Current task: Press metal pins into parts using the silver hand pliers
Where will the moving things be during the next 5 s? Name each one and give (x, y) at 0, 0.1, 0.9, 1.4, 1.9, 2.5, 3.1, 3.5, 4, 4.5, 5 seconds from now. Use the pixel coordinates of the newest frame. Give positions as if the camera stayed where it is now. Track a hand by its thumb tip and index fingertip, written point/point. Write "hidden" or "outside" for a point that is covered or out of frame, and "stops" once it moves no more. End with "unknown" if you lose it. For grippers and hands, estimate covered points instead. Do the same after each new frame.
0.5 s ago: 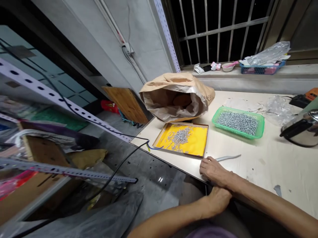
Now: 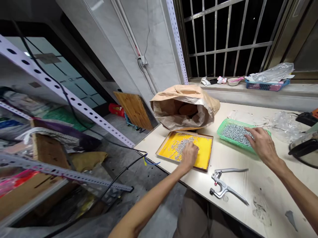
silver hand pliers: (226, 185) (226, 185) (224, 183) (224, 185) (223, 187) (223, 187) (232, 188) (228, 183) (225, 188) stops
left hand: (198, 149)/(198, 151) (194, 145)/(193, 147) (217, 185)/(212, 186) (218, 190)/(211, 192) (218, 195)/(211, 195) (216, 191)/(212, 194) (231, 192)/(231, 184) (235, 195)/(238, 185) (241, 217)/(244, 203) (200, 155)/(201, 157) (196, 151)/(197, 153)
right hand: (245, 133)/(241, 129) (243, 142)/(239, 138) (233, 191)/(230, 192) (233, 193)/(230, 193) (234, 195)/(230, 192) (233, 193)/(233, 181) (239, 191)/(237, 188) (240, 186)/(239, 182) (216, 189)/(216, 191) (239, 135)/(236, 135) (235, 188)/(234, 189)

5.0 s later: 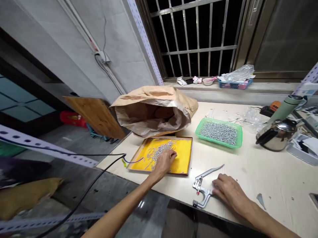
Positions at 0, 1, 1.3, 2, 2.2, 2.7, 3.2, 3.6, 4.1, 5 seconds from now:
silver hand pliers: (206, 188) (206, 186) (207, 186) (214, 183) (214, 183) (208, 182) stops
left hand: (175, 155)/(176, 157) (199, 196)/(193, 200) (201, 196)/(193, 200) (214, 191)/(214, 177) (214, 188)/(212, 180) (218, 196)/(222, 187) (220, 204)/(224, 194) (193, 166)/(197, 163) (176, 144)/(177, 147) (183, 184)/(183, 188)
right hand: (215, 185)/(214, 186) (215, 196)/(212, 175) (216, 196)/(212, 170) (218, 192)/(217, 179) (218, 186)/(218, 181) (221, 178)/(220, 173) (195, 187)/(196, 190) (199, 148)/(197, 149) (217, 175)/(214, 175) (218, 194)/(216, 193)

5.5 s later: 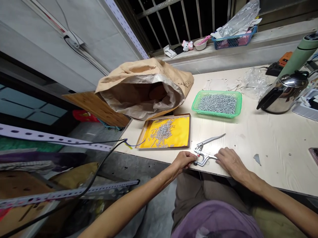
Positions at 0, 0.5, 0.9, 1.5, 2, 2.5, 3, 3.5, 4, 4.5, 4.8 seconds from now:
silver hand pliers: (207, 151) (206, 153) (206, 154) (206, 155) (214, 152) (208, 153) (206, 154) (202, 154) (203, 154) (206, 153) (206, 154)
left hand: (199, 156)/(194, 159) (201, 160)/(195, 163) (202, 162)/(196, 165) (199, 159)/(197, 159) (213, 158)/(213, 150) (216, 161)/(219, 154) (208, 159)/(213, 151) (172, 127)/(174, 129) (174, 129)/(175, 130) (198, 160)/(194, 163) (200, 163)/(196, 165)
right hand: (217, 158)/(216, 159) (218, 158)/(217, 158) (213, 165)/(207, 140) (213, 159)/(211, 148) (219, 157)/(218, 151) (219, 147)/(219, 146) (195, 160)/(197, 162) (210, 102)/(209, 101) (214, 154)/(212, 155) (216, 160)/(216, 162) (216, 161)/(215, 160)

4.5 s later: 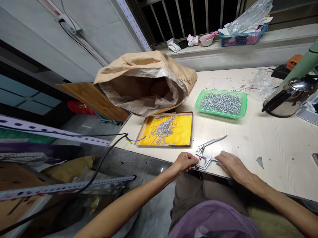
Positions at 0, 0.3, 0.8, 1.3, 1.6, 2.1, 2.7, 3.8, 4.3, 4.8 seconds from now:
silver hand pliers: (208, 154) (208, 155) (207, 156) (214, 155) (215, 154) (209, 155) stops
left hand: (199, 160)/(196, 163) (201, 163)/(197, 165) (202, 163)/(195, 166) (212, 163)/(217, 148) (214, 159)/(213, 152) (223, 170)/(225, 159) (229, 184)/(229, 172) (187, 142)/(188, 143) (199, 161)/(195, 165) (203, 162)/(196, 165)
right hand: (218, 161)/(217, 163) (218, 162)/(217, 161) (217, 163)/(213, 144) (218, 165)/(216, 149) (219, 157)/(219, 155) (222, 147)/(221, 146) (196, 158)/(198, 159) (214, 160)/(213, 158) (216, 161)/(216, 162) (216, 161)/(211, 140)

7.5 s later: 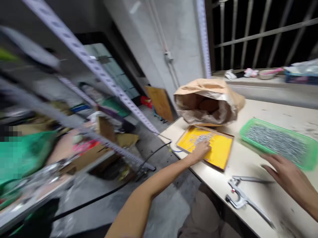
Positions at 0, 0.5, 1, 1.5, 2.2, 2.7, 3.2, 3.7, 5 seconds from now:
silver hand pliers: (245, 194) (245, 194) (245, 194) (245, 194) (245, 194) (240, 189) (239, 190) (239, 191) (241, 190)

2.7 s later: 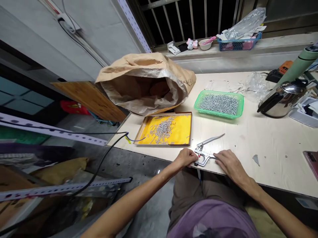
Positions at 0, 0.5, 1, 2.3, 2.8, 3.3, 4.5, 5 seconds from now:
left hand: (198, 157)/(196, 161) (200, 162)/(195, 163) (200, 161)/(195, 164) (217, 160)/(221, 152) (220, 174)/(223, 171) (187, 136)/(189, 137) (211, 166)/(216, 164) (213, 167)/(215, 167)
right hand: (216, 158)/(212, 154) (215, 163)/(211, 140) (216, 160)/(213, 146) (220, 144)/(219, 143) (197, 156)/(198, 158) (192, 160)/(194, 160) (198, 158)/(199, 160) (202, 140)/(200, 141)

